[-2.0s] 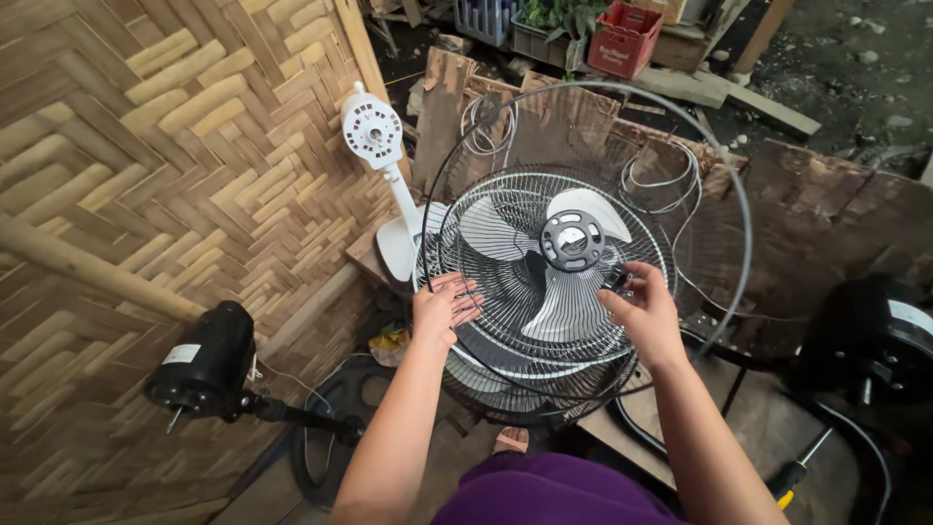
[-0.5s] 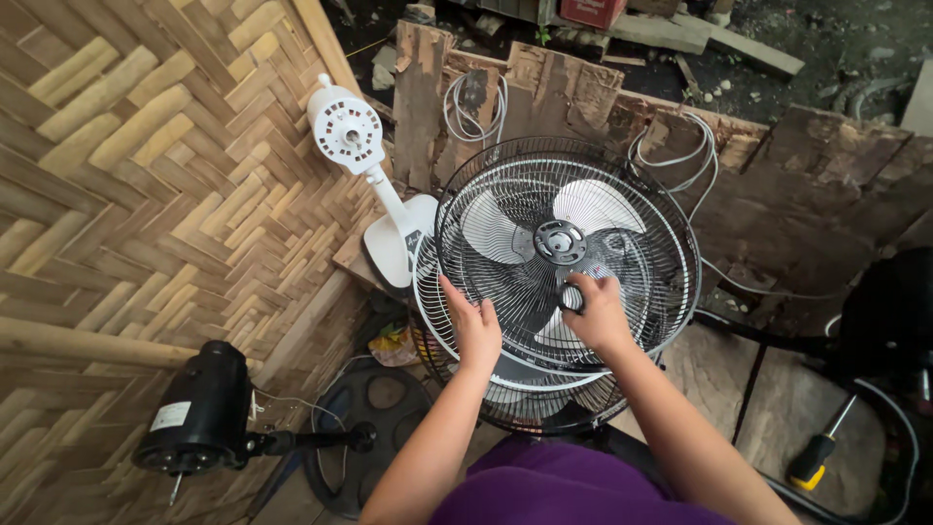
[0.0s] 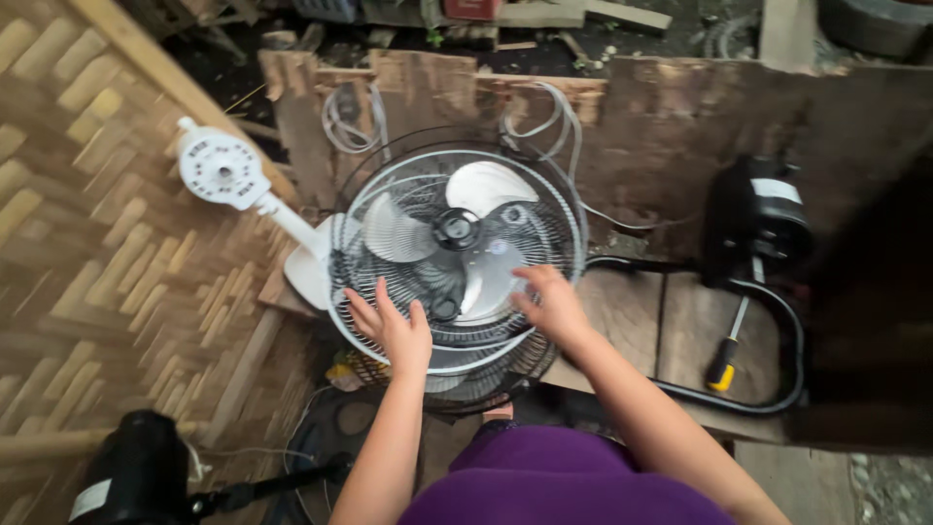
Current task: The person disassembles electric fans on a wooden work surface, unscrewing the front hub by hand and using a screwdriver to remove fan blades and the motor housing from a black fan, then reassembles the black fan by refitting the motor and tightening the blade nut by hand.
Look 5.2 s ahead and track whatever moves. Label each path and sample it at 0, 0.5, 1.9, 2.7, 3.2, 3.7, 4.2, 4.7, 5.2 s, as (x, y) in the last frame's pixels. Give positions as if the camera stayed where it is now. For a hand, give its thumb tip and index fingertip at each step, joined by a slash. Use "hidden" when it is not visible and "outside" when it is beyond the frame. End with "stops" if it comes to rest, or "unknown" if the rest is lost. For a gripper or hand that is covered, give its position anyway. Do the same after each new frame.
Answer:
yellow and black screwdriver: (727, 350) (727, 350) (831, 334) (889, 146) (878, 141) (878, 144) (876, 145) (853, 120) (836, 124)
black motor rear cover: hidden (751, 164) (751, 164) (762, 169) (781, 135) (690, 125) (683, 143) (728, 186) (756, 178)
left hand: (417, 303)/(379, 279) (573, 317)/(569, 295) (818, 164)/(809, 136) (791, 150)/(764, 175) (788, 145)/(789, 109) (723, 118)/(697, 109) (697, 109)/(699, 113) (773, 198)/(751, 151) (757, 164)/(748, 165)
right hand: (515, 297)/(515, 271) (711, 326)/(714, 316) (843, 337)/(844, 331) (878, 163)/(892, 157) (872, 161)/(886, 156) (873, 162)/(886, 158) (867, 162)/(884, 157) (819, 169)/(854, 146) (790, 191)/(847, 151)

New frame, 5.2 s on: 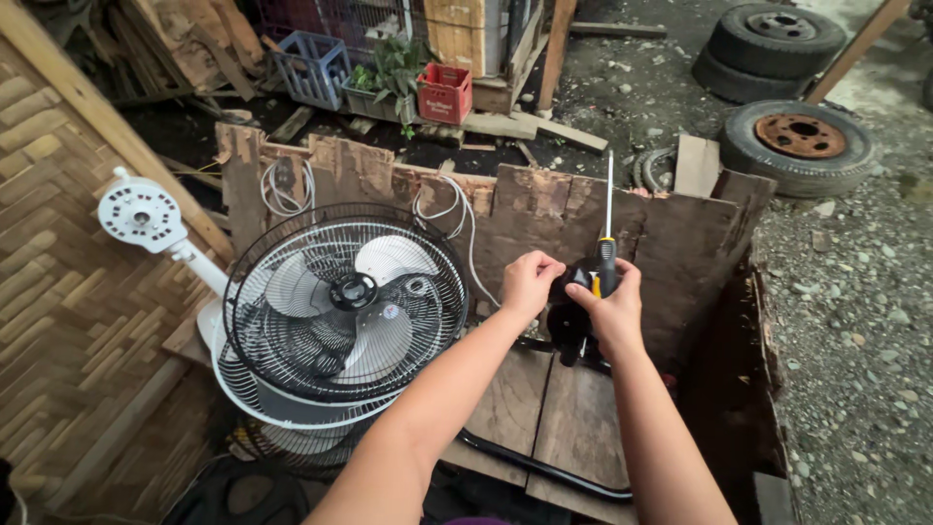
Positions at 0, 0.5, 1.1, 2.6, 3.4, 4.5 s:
yellow and black screwdriver: (606, 241) (605, 239) (647, 248) (640, 254) (639, 255) (620, 292)
black motor rear cover: (574, 277) (570, 274) (546, 233) (603, 258) (597, 267) (593, 266)
left hand: (560, 265)/(556, 265) (549, 271)/(562, 261) (540, 209)/(531, 223) (613, 235)/(603, 245) (614, 252)/(601, 264) (600, 254)/(582, 259)
right hand: (568, 288)/(612, 262) (575, 287)/(612, 259) (607, 279)/(638, 270) (602, 284)/(634, 275) (600, 286)/(633, 276) (579, 333)/(617, 316)

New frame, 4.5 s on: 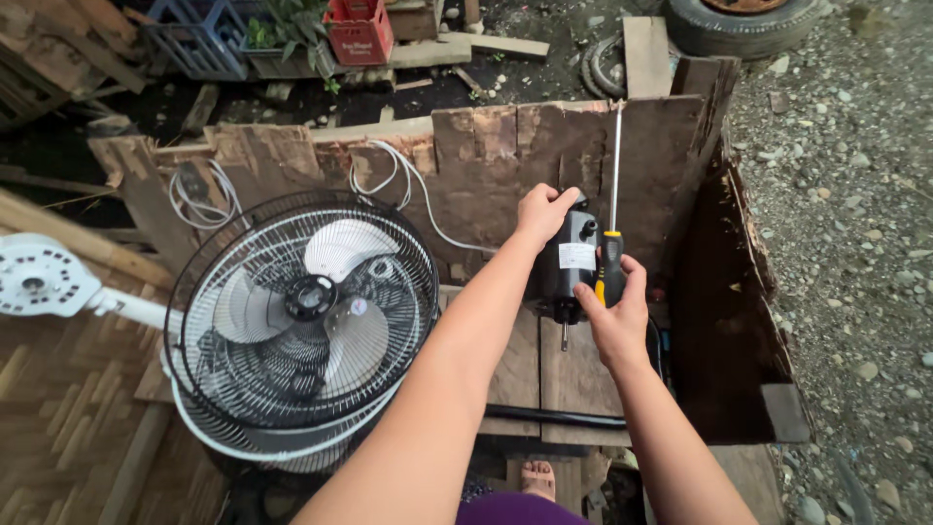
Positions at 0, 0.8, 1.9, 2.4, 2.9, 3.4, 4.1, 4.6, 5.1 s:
yellow and black screwdriver: (612, 232) (618, 268) (620, 272) (617, 272) (616, 269) (616, 267) (611, 250) (614, 230) (607, 199)
black motor rear cover: (574, 203) (581, 212) (575, 182) (588, 214) (583, 212) (578, 210) (568, 210) (566, 201) (566, 201)
left hand: (579, 188)/(560, 197) (583, 204)/(583, 190) (568, 177)/(573, 158) (595, 208)/(602, 200) (593, 209)/(596, 200) (586, 208)/(583, 189) (561, 210)/(543, 214) (581, 258)/(535, 213) (586, 208)/(545, 193)
right hand: (578, 287)/(614, 258) (580, 320)/(621, 299) (576, 313)/(616, 291) (576, 315)/(615, 292) (575, 314)/(617, 292) (576, 314)/(614, 292) (574, 306)/(610, 286) (591, 286)/(619, 266) (591, 234)/(621, 228)

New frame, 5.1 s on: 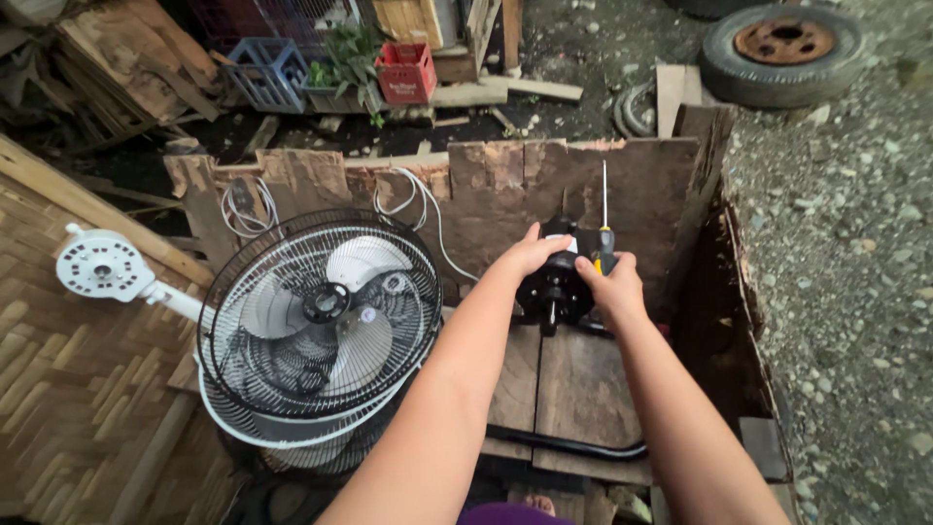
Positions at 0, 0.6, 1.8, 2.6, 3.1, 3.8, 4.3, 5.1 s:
black wire fan grille: (321, 306) (321, 306) (321, 306) (321, 306) (315, 307) (319, 301) (319, 289) (482, 327)
black plastic ring nut: (306, 379) (306, 379) (306, 379) (306, 379) (305, 373) (392, 380) (399, 401) (506, 514)
yellow and black screwdriver: (605, 232) (635, 290) (608, 389) stops
left hand: (575, 237)/(544, 222) (512, 317)/(514, 321) (309, 393)/(316, 383) (241, 391)/(235, 381) (229, 363)/(220, 372) (224, 329)/(210, 331) (189, 335)/(191, 324) (293, 292)/(307, 266)
right hand: (578, 261)/(611, 258) (606, 319)/(612, 325) (567, 428)/(590, 413) (338, 373)/(335, 350) (301, 394)/(301, 367) (393, 343)/(393, 350) (403, 363)/(401, 361) (525, 481)/(532, 469)

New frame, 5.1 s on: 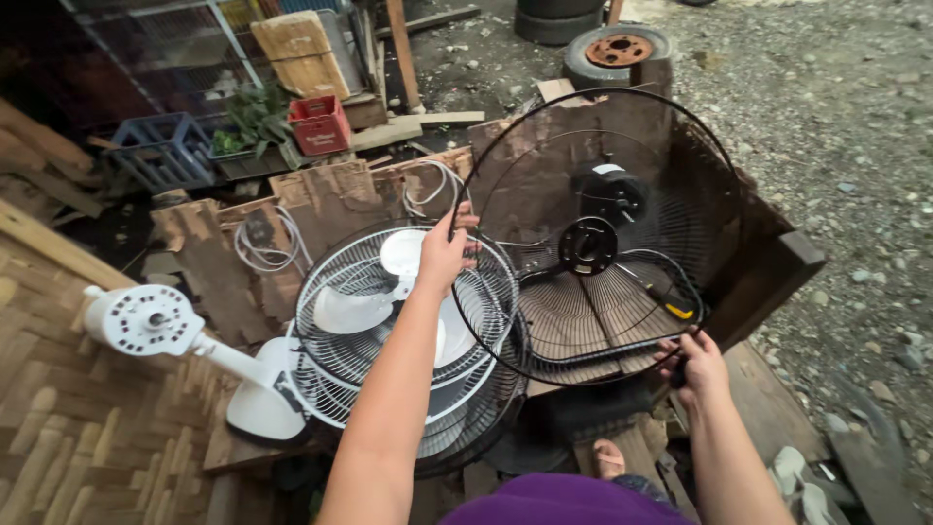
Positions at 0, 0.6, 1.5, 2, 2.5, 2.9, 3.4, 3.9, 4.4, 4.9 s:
black wire fan grille: (590, 241) (625, 231) (624, 212) (608, 222) (621, 217) (612, 213) (598, 189) (607, 183) stops
black plastic ring nut: (676, 372) (679, 361) (686, 318) (661, 318) (663, 319) (655, 312) (656, 295) (690, 262) (699, 176) (686, 168)
left hand: (463, 232)/(468, 207) (541, 172)/(551, 146) (572, 145)/(578, 121) (576, 141)/(579, 96) (632, 220)/(656, 194) (629, 206)/(654, 189) (622, 190)/(642, 164) (609, 188)/(639, 150) (604, 193)/(629, 145) (604, 192)/(628, 145)
right hand: (686, 333)/(682, 326) (678, 323)/(656, 337) (673, 288)/(661, 302) (654, 286)/(639, 304) (657, 287)/(646, 301) (645, 281)/(634, 296) (645, 267)/(635, 283) (679, 262)/(695, 247) (686, 188)/(704, 164) (676, 181)/(705, 150)

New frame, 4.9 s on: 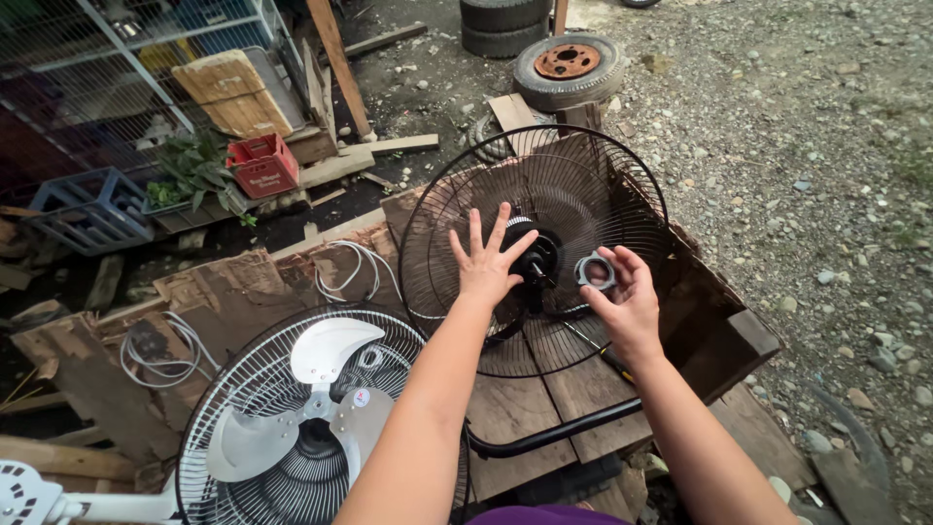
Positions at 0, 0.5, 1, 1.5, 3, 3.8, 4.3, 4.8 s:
black plastic ring nut: (595, 273) (582, 275) (549, 274) (542, 260) stops
right hand: (585, 289)/(616, 248) (577, 295)/(606, 254) (542, 292)/(559, 259) (535, 277)/(552, 247) (525, 275)/(556, 262) (522, 283)/(562, 247) (526, 274)/(555, 258) (533, 275)/(554, 259)

